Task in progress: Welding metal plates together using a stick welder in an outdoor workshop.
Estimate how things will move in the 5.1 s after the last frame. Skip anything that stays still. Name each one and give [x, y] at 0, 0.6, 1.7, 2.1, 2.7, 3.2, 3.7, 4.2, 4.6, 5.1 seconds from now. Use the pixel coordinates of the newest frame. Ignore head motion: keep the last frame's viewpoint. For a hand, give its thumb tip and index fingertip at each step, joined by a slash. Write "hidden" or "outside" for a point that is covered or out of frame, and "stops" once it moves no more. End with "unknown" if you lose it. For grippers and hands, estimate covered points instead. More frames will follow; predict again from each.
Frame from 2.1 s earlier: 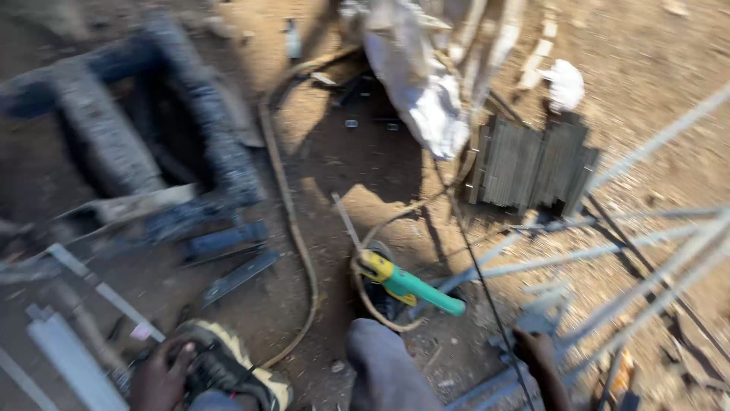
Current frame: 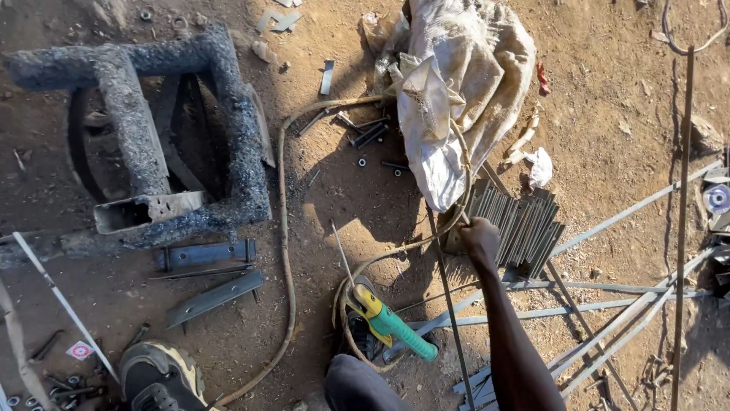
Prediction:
steel angle plate with two holes: hidden [236, 285] [167, 203] stops
narrow flat metal strip: hidden [302, 229] [285, 270] [282, 278] [275, 285] [255, 329] [233, 283] [349, 190] [318, 198] [292, 188]
steel hex bolt: hidden hidden hidden hidden hidden [87, 406] [203, 334] [282, 196] [267, 209] [251, 199]
right hand: [464, 222]/[463, 234] [282, 256]/[274, 256] [378, 136]/[368, 141] [291, 282]/[294, 270] [273, 299]/[285, 292] [242, 349]/[249, 338] [201, 322]/[195, 296] [310, 201]/[307, 171] [284, 224]/[287, 193] [276, 209]/[274, 176]

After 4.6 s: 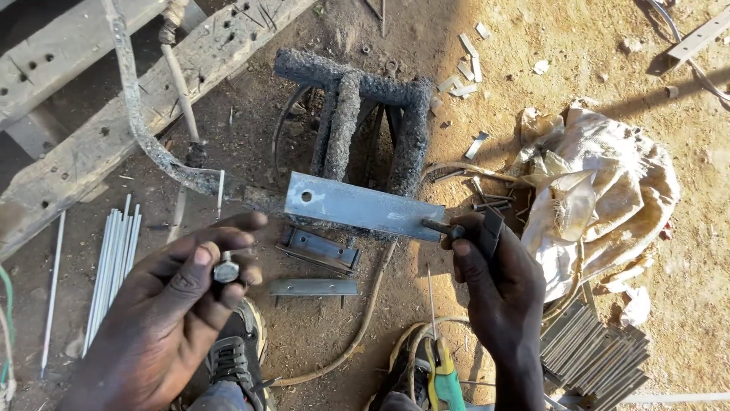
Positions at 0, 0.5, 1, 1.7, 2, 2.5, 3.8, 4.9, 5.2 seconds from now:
steel angle plate with two holes: [365, 208] [365, 208] [365, 208] [359, 209] [357, 209] [357, 209] [340, 200] [382, 211] [380, 203]
narrow flat metal strip: [490, 234] [479, 220] [455, 225] [435, 229] [374, 243] [350, 242] [341, 198] [377, 211] [378, 201]
spare flat metal strip: hidden hidden hidden hidden hidden [345, 231] [293, 332] stops
steel hex bolt: [443, 228] [441, 217] [433, 216] hidden hidden hidden hidden hidden hidden
steel hex bolt: [226, 269] [270, 205] [303, 196] [296, 205] [296, 205] [296, 205] hidden hidden hidden
yellow and green electrode holder: [445, 377] [445, 377] [445, 377] [445, 377] [445, 377] [445, 377] [445, 377] [445, 377] [440, 354]
left hand: [203, 252]/[240, 240] [239, 190]/[268, 182] [285, 175]/[305, 167] [287, 204]/[272, 175] [343, 261]/[342, 210] [336, 262]/[345, 258] [322, 217]/[324, 188] [320, 220]/[320, 191] [323, 215]/[321, 189]
right hand: [459, 244]/[458, 222] [462, 231]/[464, 207] [446, 237]/[452, 211] [427, 245]/[434, 210] [399, 271]/[392, 205] [367, 280]/[372, 261] [363, 226]/[363, 198] [433, 238]/[449, 207] [459, 334]/[478, 311]

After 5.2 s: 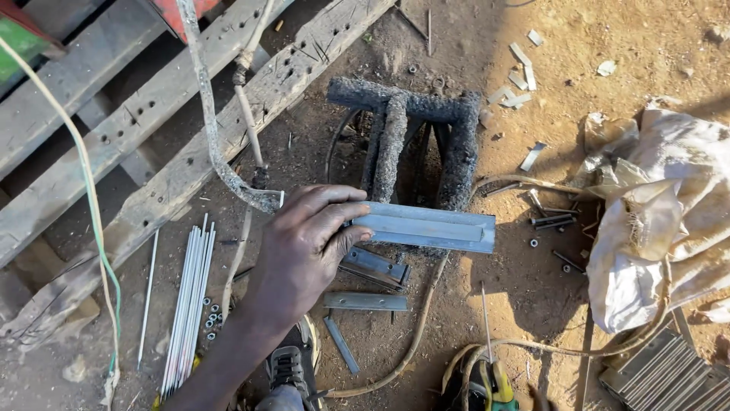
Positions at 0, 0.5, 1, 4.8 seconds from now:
narrow flat metal strip: [417, 226] [401, 236] [408, 239] [404, 234]
yellow and green electrode holder: [497, 390] [581, 403] [512, 351] outside
left hand: [367, 239]/[364, 216] [347, 245]/[347, 223] [350, 251]/[357, 224] [365, 243]/[364, 219]
right hand: [519, 371]/[541, 346] [581, 406]/[625, 364] [508, 354]/[549, 322] outside/[639, 383]

